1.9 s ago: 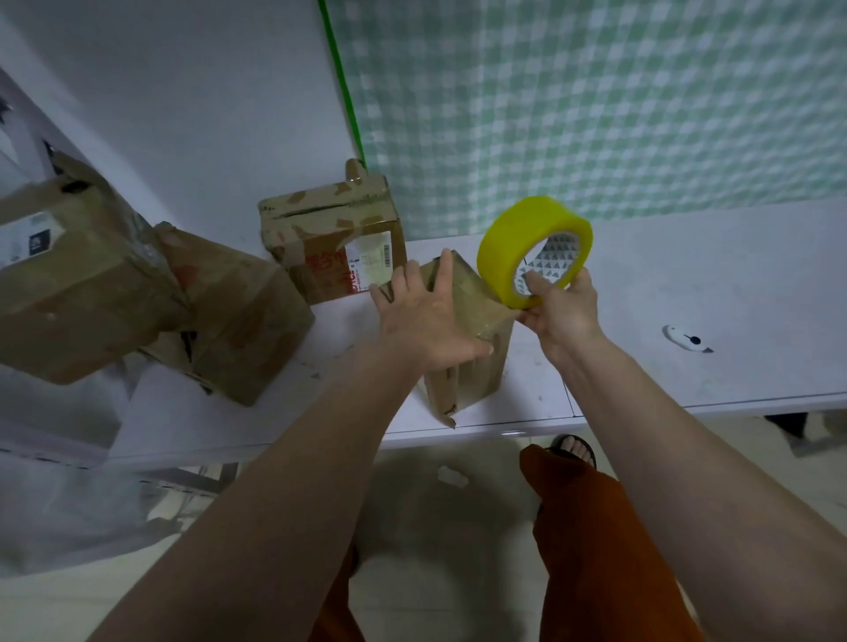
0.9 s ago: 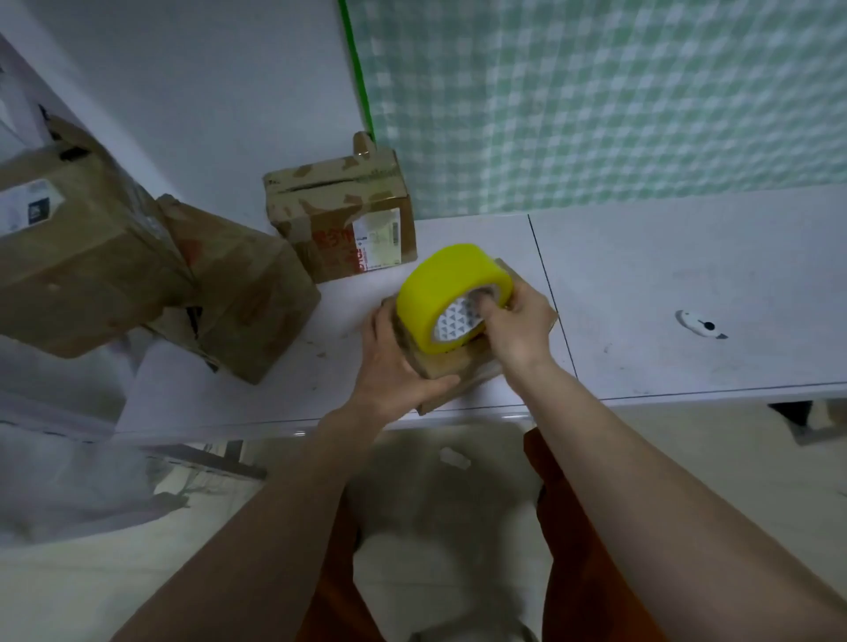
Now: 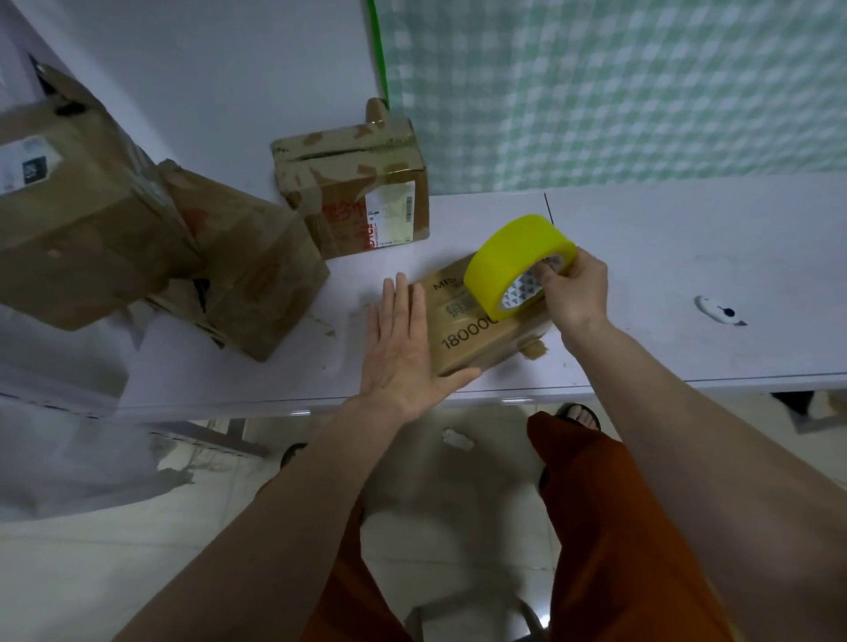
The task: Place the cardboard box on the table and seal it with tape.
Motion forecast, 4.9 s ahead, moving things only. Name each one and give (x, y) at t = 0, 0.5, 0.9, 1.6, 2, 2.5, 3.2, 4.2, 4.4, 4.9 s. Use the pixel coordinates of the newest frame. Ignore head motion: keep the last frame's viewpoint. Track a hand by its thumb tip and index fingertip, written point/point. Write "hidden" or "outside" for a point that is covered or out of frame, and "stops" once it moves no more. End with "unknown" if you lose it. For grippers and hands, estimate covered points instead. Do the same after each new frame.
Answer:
small brown cardboard box with printed numbers: (471, 318) (499, 302) (505, 314) (497, 308) (497, 308) (497, 308) (497, 308) (497, 308) (497, 308) (499, 288)
yellow tape roll: (520, 266) (525, 239) (522, 244) (523, 241) (523, 241) (523, 241) (515, 225) (494, 217) (486, 216) (426, 240)
small white box cutter: (720, 311) (720, 311) (720, 311) (695, 310) (680, 309) (566, 320) (545, 310) (595, 308) (595, 312) (593, 320)
left hand: (479, 367)/(410, 279) (544, 345)/(462, 301) (532, 299)/(467, 232) (593, 366)/(616, 319) (617, 353)/(619, 324) (505, 303)/(483, 248) (524, 271)/(518, 261) (520, 261)/(513, 248) (511, 260)/(508, 248) (463, 276)/(462, 264)
right hand: (532, 264)/(539, 258) (546, 222)/(537, 213) (591, 277)/(602, 257) (703, 329)/(718, 295) (681, 318)/(671, 316) (555, 329)/(559, 314) (543, 314)/(544, 305) (596, 307)/(606, 303) (567, 293)/(564, 273) (481, 346)/(497, 312)

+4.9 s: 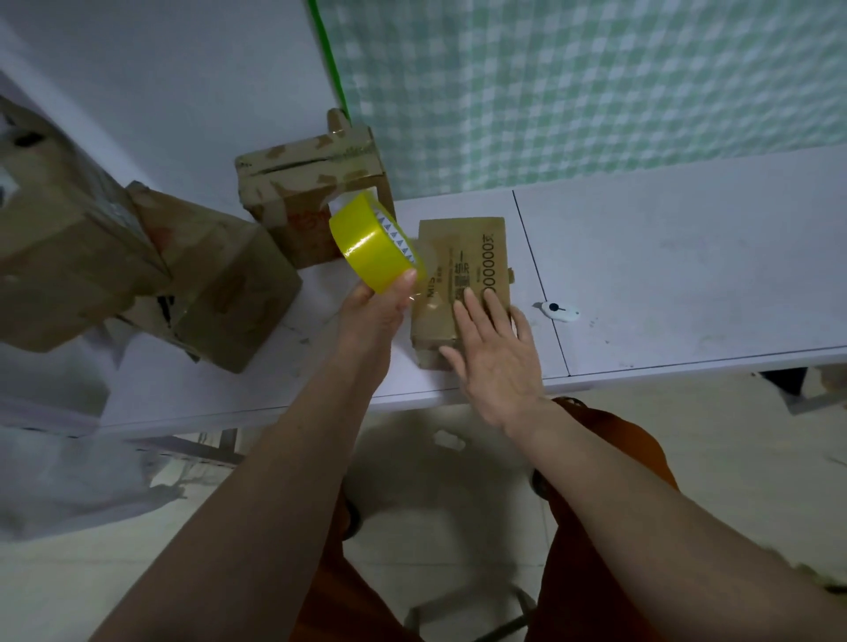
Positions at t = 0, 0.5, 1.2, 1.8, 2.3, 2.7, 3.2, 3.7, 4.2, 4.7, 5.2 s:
small brown cardboard box with printed numbers: (461, 286) (457, 278) (441, 299) (422, 313) (416, 311) (445, 294) (451, 324) (446, 326) (472, 319) (469, 340) (468, 348)
yellow tape roll: (376, 242) (376, 250) (250, 254) (276, 284) (234, 319) (331, 283) (358, 339) stops
left hand: (414, 275)/(415, 264) (416, 272)/(413, 259) (315, 271)/(303, 274) (338, 283)/(329, 286) (306, 307)/(288, 312) (361, 324)/(338, 303) (364, 366)/(364, 338) (343, 335)/(336, 303) (480, 391)/(454, 279) (424, 366)/(490, 302) (516, 391)/(511, 388)
right hand: (441, 343)/(459, 309) (462, 290)/(477, 250) (535, 330)/(476, 252) (440, 314)/(475, 293) (405, 356)/(437, 256) (457, 290)/(444, 309) (467, 333)/(461, 340) (458, 338)/(453, 351) (547, 335)/(564, 311) (529, 372)/(531, 372) (550, 359)/(553, 368)

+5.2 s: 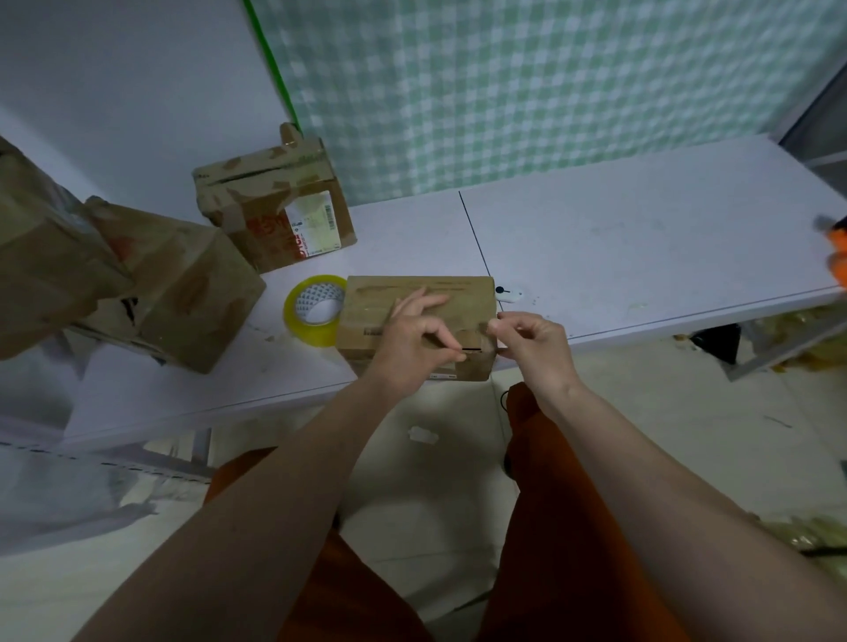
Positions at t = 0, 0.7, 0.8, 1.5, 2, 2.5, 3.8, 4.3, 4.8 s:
left hand: (462, 357)/(456, 353) (456, 359)/(455, 356) (457, 359)/(456, 357) (456, 359)/(454, 354) (455, 359)/(451, 357) (451, 356)/(447, 358) (451, 331)/(448, 315) (472, 337)/(474, 302) (465, 325)/(469, 290)
right hand: (488, 326)/(491, 333) (474, 330)/(489, 318) (465, 331)/(487, 316) (466, 325)/(477, 330) (456, 330)/(461, 337) (455, 330)/(453, 349) (469, 333)/(471, 336) (476, 345)/(498, 328) (476, 326)/(490, 327)

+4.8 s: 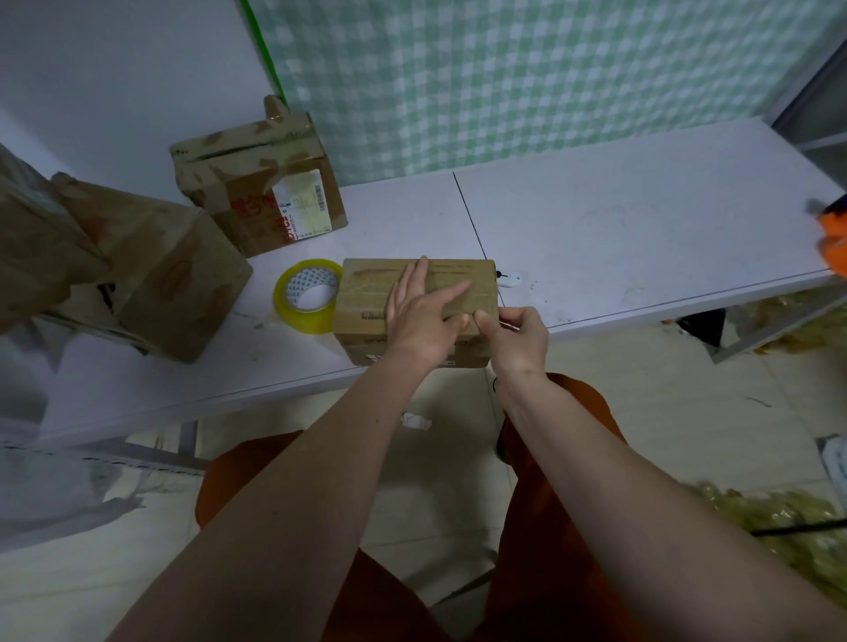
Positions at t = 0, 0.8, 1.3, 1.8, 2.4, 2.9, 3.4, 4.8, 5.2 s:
small brown cardboard box with printed numbers: (417, 311) (417, 309) (416, 299) stops
yellow tape roll: (311, 294) (311, 294) (311, 294) (311, 294) (281, 287) (314, 320) (443, 319) (511, 412) (500, 406)
left hand: (466, 310)/(470, 274) (463, 323)/(446, 263) (463, 306)/(434, 247) (290, 352)/(293, 319) (298, 295)/(290, 295) (302, 281)/(300, 289) (369, 330)/(385, 330) (464, 287)/(460, 298) (477, 263)/(471, 267)
right hand: (478, 312)/(492, 312) (476, 300)/(463, 298) (486, 275)/(469, 289) (356, 318)/(351, 315) (367, 322)/(343, 309) (345, 292)/(305, 243) (499, 315)/(470, 253) (480, 368)/(491, 402) (489, 363)/(481, 394)

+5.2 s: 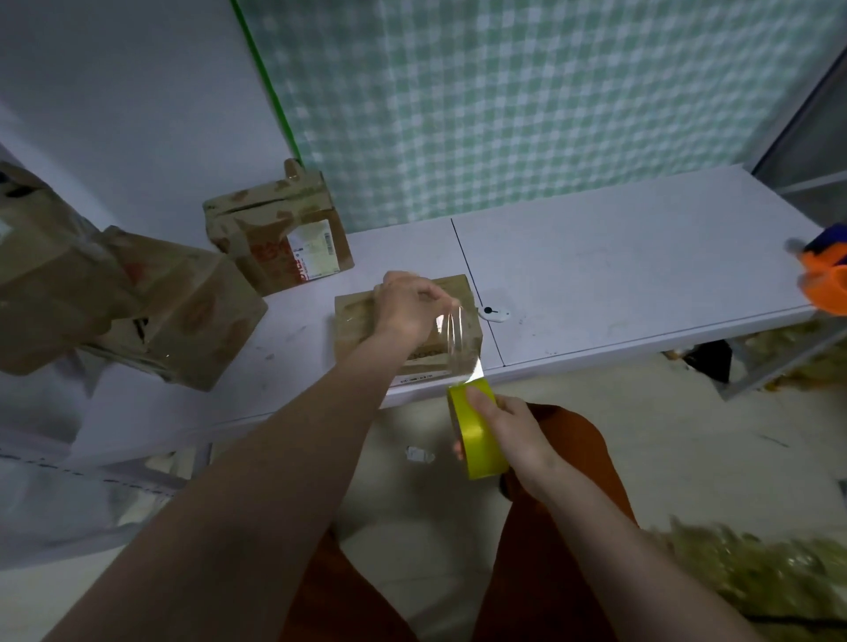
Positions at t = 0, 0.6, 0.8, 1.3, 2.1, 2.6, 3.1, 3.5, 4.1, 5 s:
small brown cardboard box with printed numbers: (408, 331) (408, 331) (408, 331) (407, 323) (404, 319) (404, 321) (405, 320) (405, 328) (367, 312) (371, 310)
yellow tape roll: (478, 429) (477, 412) (477, 409) (471, 406) (469, 399) (469, 399) (469, 399) (481, 391) (431, 306) (447, 354)
left hand: (458, 300)/(451, 303) (456, 297)/(451, 298) (459, 302)/(447, 296) (454, 343)/(426, 296) (460, 354)/(414, 282) (461, 355)/(414, 282) (460, 357)/(415, 282) (422, 355)/(412, 284) (413, 371)/(393, 277) (403, 331)/(380, 274)
right hand: (467, 389)/(461, 418) (466, 373)/(465, 397) (467, 371)/(468, 394) (473, 362)/(458, 391) (451, 292)/(462, 277) (430, 332)/(447, 312) (464, 323)/(458, 312) (464, 331)/(460, 309) (401, 297)/(423, 292) (428, 314)/(436, 348)

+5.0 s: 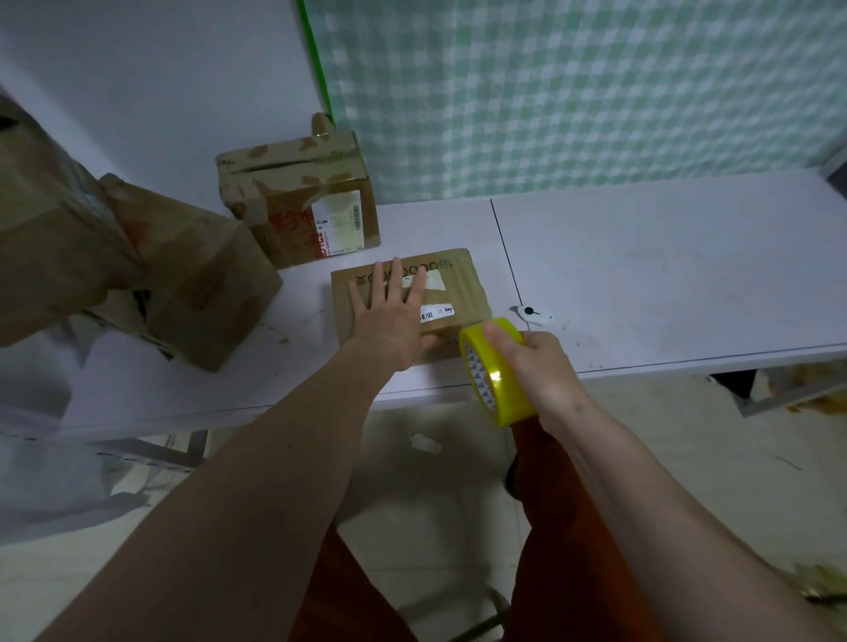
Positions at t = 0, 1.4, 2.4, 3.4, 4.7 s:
small brown cardboard box with printed numbers: (410, 307) (412, 301) (413, 338) (413, 312) (414, 339)
yellow tape roll: (499, 371) (491, 389) (513, 329) (499, 368) (515, 329)
left hand: (439, 330)/(419, 262) (465, 271)/(457, 236) (412, 319)/(398, 307) (451, 326)/(427, 260) (437, 327)/(432, 274)
right hand: (481, 322)/(487, 362) (469, 329)/(485, 281) (495, 318)/(504, 313) (483, 320)/(491, 354) (503, 347)/(510, 330)

